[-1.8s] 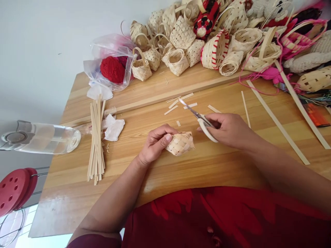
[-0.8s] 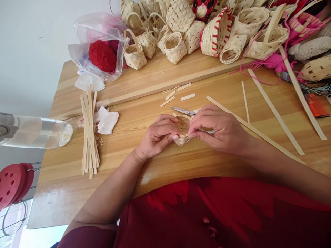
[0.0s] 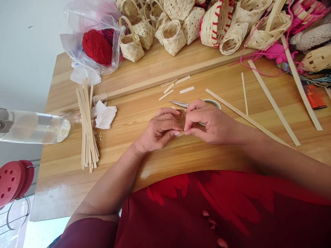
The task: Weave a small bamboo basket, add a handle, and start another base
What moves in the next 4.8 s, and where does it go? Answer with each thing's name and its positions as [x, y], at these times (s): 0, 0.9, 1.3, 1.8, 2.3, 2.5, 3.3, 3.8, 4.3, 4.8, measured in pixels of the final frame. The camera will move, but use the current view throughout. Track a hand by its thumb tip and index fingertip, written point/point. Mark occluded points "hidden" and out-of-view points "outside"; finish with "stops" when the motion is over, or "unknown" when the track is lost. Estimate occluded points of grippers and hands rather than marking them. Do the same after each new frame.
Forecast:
small woven bamboo basket: [181, 122] [180, 121] [179, 120] [180, 122] [179, 126] [180, 126] [159, 94] [159, 104] [163, 112] [163, 113]
white-handled scissors: [190, 106] [190, 106] [190, 106] [190, 106] [190, 106] [190, 106] [193, 108] [197, 102] [192, 110] [194, 111]
left hand: [184, 136]/[183, 135] [183, 129]/[177, 132] [184, 129]/[177, 132] [179, 127]/[181, 130] [170, 119]/[179, 120] [161, 111]/[174, 115] [145, 102]/[152, 100] [145, 104]/[152, 105] [149, 106]/[154, 107] [148, 107]/[153, 109]
right hand: [186, 130]/[188, 134] [183, 128]/[187, 132] [183, 127]/[185, 131] [184, 129]/[187, 130] [185, 119]/[189, 124] [191, 111]/[190, 121] [201, 111]/[199, 107] [200, 113]/[202, 101] [196, 121]/[199, 112] [194, 119]/[206, 118]

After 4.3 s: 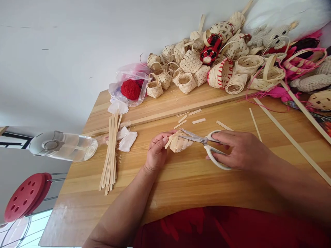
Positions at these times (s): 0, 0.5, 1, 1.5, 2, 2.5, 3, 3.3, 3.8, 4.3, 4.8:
small woven bamboo basket: [179, 142] [179, 143] [179, 144] [178, 145] [178, 148] [177, 142] [178, 144] [182, 147] [183, 150] [181, 152] [182, 140]
left hand: [167, 137]/[171, 137] [167, 138]/[170, 138] [168, 138]/[171, 139] [167, 137]/[171, 138] [167, 136]/[172, 139] [169, 137]/[175, 136] [170, 137]/[175, 138] [174, 139]/[178, 140] [175, 140]/[179, 141] [174, 138]/[177, 142] [176, 139]/[181, 135]
right hand: [210, 151]/[211, 143] [207, 150]/[219, 149] [208, 149]/[220, 151] [208, 149]/[219, 152] [207, 149]/[217, 152] [207, 148]/[213, 141] [209, 146]/[214, 142] [205, 151]/[216, 149] [206, 152]/[219, 152] [206, 151]/[214, 153] [208, 148]/[215, 143]

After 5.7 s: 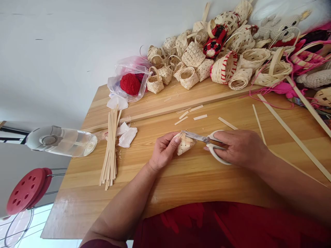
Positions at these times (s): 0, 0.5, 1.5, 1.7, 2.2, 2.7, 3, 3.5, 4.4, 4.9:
small woven bamboo basket: [185, 143] [184, 145] [183, 138] [181, 130] [183, 135] [184, 145] [183, 147] [182, 145] [180, 147] [184, 130]
white-handled scissors: [207, 140] [206, 141] [212, 131] [215, 128] [211, 134] [207, 139] [206, 141] [205, 141] [204, 143] [213, 130]
left hand: [180, 138]/[186, 133] [179, 137]/[186, 136] [171, 133]/[179, 131] [177, 136]/[180, 124] [180, 137]/[183, 132] [180, 136]/[183, 143] [181, 138]/[182, 147] [179, 137]/[184, 140] [176, 135]/[183, 138] [176, 136]/[180, 132]
right hand: [207, 145]/[220, 145] [210, 145]/[221, 147] [213, 135]/[223, 139] [214, 133]/[225, 137] [211, 140]/[217, 133] [210, 143]/[216, 141] [208, 146]/[217, 145] [206, 145]/[216, 146] [206, 146]/[213, 148] [214, 133]/[227, 139]

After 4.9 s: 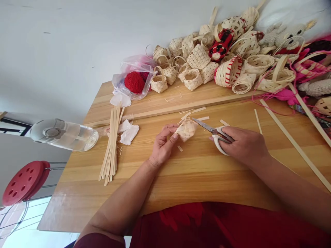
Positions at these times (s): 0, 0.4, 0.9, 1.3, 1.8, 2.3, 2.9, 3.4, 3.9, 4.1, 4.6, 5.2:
small woven bamboo basket: [186, 130] [175, 123] [172, 121] [181, 122] [193, 136] [195, 139] [195, 141] [195, 141] [198, 130] [200, 139] [200, 144] [231, 148]
white-handled scissors: [215, 132] [214, 132] [212, 136] [204, 164] [196, 186] stops
left hand: [179, 135]/[182, 132] [165, 125]/[171, 119] [161, 122]/[165, 118] [172, 129]/[175, 126] [194, 151]/[199, 140] [194, 151]/[191, 126] [196, 156]/[191, 126] [197, 153]/[191, 128] [182, 141]/[189, 126] [172, 131]/[178, 122] [173, 128]/[181, 127] [179, 131]/[182, 130]
right hand: [215, 135]/[228, 141] [212, 138]/[224, 141] [210, 142]/[219, 143] [214, 161]/[208, 162] [206, 182]/[201, 180] [196, 153]/[197, 125] [196, 153]/[196, 127] [194, 157]/[198, 124] [198, 136]/[202, 118] [198, 142]/[196, 124] [201, 147]/[198, 129] [230, 161]/[235, 138]

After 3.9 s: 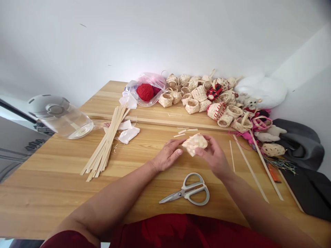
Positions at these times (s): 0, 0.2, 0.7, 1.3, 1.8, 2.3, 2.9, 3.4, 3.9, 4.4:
small woven bamboo basket: [195, 144] [193, 152] [193, 156] [213, 164] [217, 157] stops
left hand: [182, 149]/[187, 140] [175, 139]/[178, 134] [175, 138]/[179, 139] [178, 141]/[179, 142] [174, 139]/[177, 140] [183, 115]/[182, 108] [182, 135]/[183, 128] [153, 105]/[155, 100] [166, 119]/[167, 115] [174, 118]/[171, 122]
right hand: [195, 148]/[198, 136] [192, 153]/[192, 139] [194, 158]/[192, 144] [212, 174]/[218, 156] [213, 164]/[221, 153] [214, 163]/[220, 152] stops

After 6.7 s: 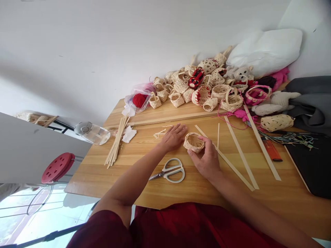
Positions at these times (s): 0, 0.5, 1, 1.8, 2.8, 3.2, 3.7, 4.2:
short bamboo offcuts: [162, 132] [162, 134] [163, 138] [161, 137] [156, 143] stops
left hand: [182, 137]/[187, 129] [166, 130]/[168, 127] [169, 130]/[170, 132] [171, 132]/[171, 128] [139, 132]/[141, 128] [139, 128]/[139, 130] [127, 133]/[127, 133] [126, 132]/[122, 134]

